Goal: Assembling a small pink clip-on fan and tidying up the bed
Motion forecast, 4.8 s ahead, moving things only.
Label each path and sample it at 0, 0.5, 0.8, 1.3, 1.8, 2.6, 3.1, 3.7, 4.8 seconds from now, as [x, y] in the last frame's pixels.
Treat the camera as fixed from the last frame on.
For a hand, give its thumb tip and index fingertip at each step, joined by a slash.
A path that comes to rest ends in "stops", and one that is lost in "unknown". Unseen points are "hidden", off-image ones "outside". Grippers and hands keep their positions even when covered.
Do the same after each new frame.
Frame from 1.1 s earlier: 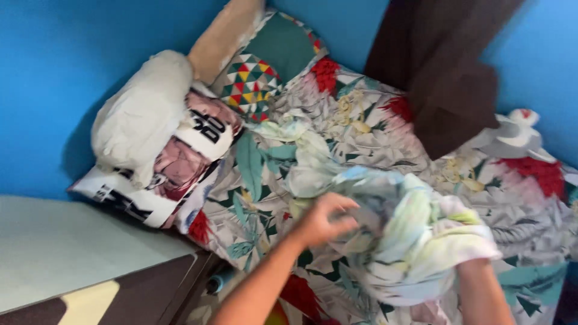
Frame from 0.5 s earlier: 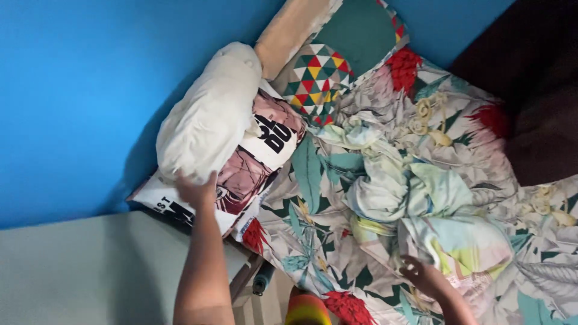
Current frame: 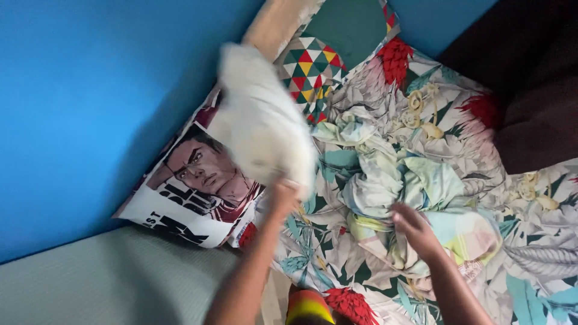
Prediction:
small white bolster pillow: [266, 125] [408, 239] stops
Slam Dunk print pillow: [199, 176] [199, 176] [212, 159] [215, 159] [274, 183] outside outside outside outside
left hand: [288, 190]/[289, 196] [241, 212]/[232, 222] [192, 212]/[166, 236] [202, 216]/[204, 221] [303, 209]/[300, 219] outside outside outside outside/[473, 323]
right hand: [396, 218]/[393, 207] [391, 243]/[395, 238] [381, 236]/[382, 232] [376, 232]/[375, 228] [374, 234]/[369, 226] outside/[563, 310] outside outside outside

